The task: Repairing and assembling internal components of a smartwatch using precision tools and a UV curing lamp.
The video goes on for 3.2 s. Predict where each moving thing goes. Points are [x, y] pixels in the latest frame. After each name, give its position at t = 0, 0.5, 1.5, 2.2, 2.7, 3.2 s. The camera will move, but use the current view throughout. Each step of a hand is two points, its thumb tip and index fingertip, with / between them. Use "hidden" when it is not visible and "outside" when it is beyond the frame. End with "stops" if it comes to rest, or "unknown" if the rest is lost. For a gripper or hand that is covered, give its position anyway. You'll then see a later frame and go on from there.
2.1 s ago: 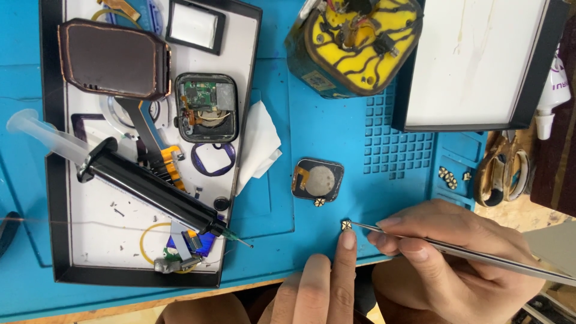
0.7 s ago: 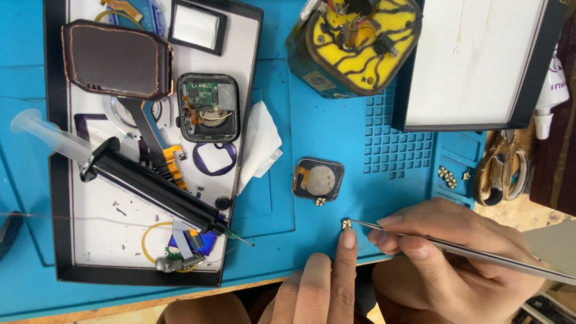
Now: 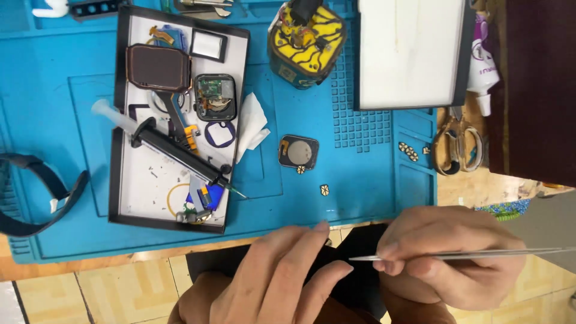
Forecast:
metal tweezers: [464, 255] outside [405, 204] [495, 153] [340, 122] [340, 122]
yellow and black UV lamp: [306, 43] [306, 43] [306, 43] [306, 43] [306, 43] [331, 51]
left hand: [347, 253]/[324, 227] outside [328, 229]/[320, 201] [360, 288]/[327, 303] [330, 218]/[318, 206] [325, 192]/[322, 187]
right hand: [420, 261]/[392, 248] outside [364, 189]/[353, 184] [435, 189]/[453, 229] [379, 199]/[434, 184] [292, 176]/[355, 95]

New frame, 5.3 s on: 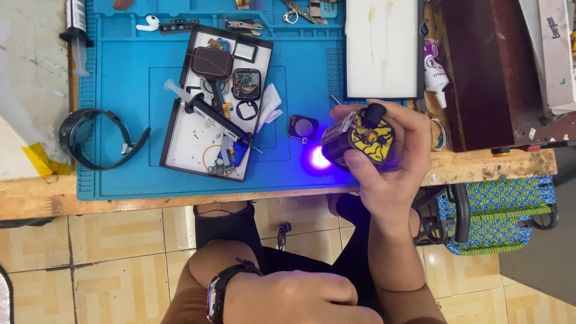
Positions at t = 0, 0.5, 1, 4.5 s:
yellow and black UV lamp: [360, 140] [361, 139] [363, 138] [346, 144]
right hand: [349, 150]/[376, 111] [350, 149]/[377, 110] [351, 148]/[379, 111] [329, 163]/[369, 120]

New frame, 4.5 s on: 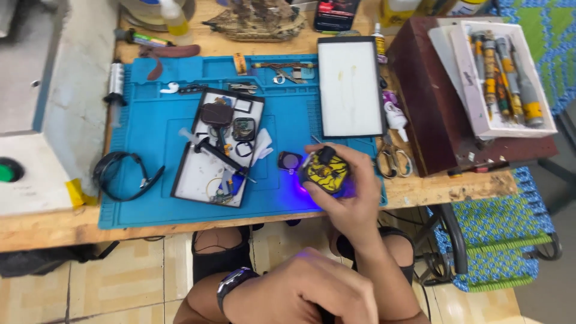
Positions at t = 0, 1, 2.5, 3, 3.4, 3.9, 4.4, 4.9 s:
left hand: outside outside [339, 315]/[337, 316] [335, 313]/[335, 313] [340, 317]/[334, 319] [340, 320]/[331, 320] [334, 315]/[334, 313] [335, 318]/[337, 315]
right hand: [305, 183]/[330, 150] [303, 198]/[331, 157] [306, 188]/[329, 153] stops

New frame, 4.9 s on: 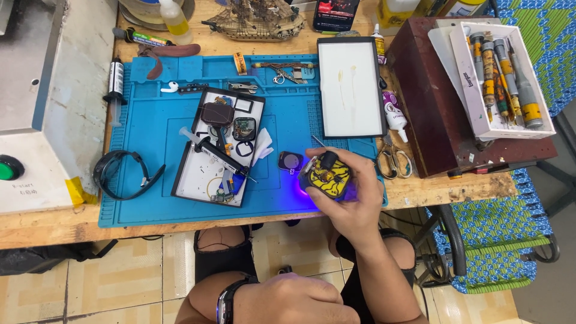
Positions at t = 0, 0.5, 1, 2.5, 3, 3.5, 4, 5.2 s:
left hand: [338, 316]/[339, 314] [340, 317]/[339, 317] outside outside outside outside outside outside

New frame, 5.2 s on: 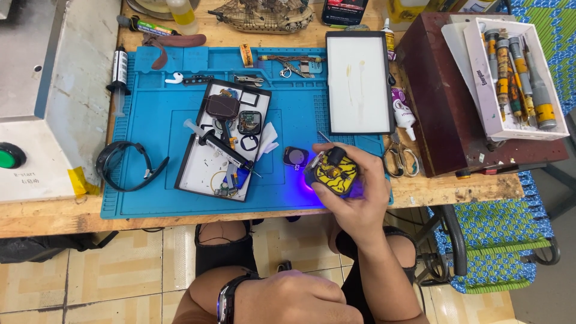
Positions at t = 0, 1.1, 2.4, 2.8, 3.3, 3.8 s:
yellow and black UV lamp: [333, 171] [333, 171] [334, 172] [330, 171] [298, 126] [268, 119]
left hand: outside outside [344, 323]/[356, 320] [359, 294]/[353, 308] [324, 299]/[314, 316] outside
right hand: [313, 183]/[339, 149] [312, 183]/[338, 148] [315, 180]/[342, 149] [314, 177]/[339, 147] [283, 129]/[299, 101] [277, 124]/[297, 85]

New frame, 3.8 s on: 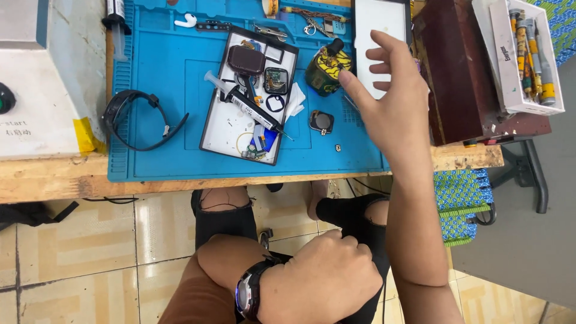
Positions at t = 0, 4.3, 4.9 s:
metal tweezers: [351, 103] [391, 176] [440, 166]
left hand: [351, 274]/[346, 283] [365, 255]/[356, 268] [348, 140]/[343, 125]
right hand: [341, 75]/[368, 33] [369, 136]/[357, 133] [432, 127]/[415, 128]

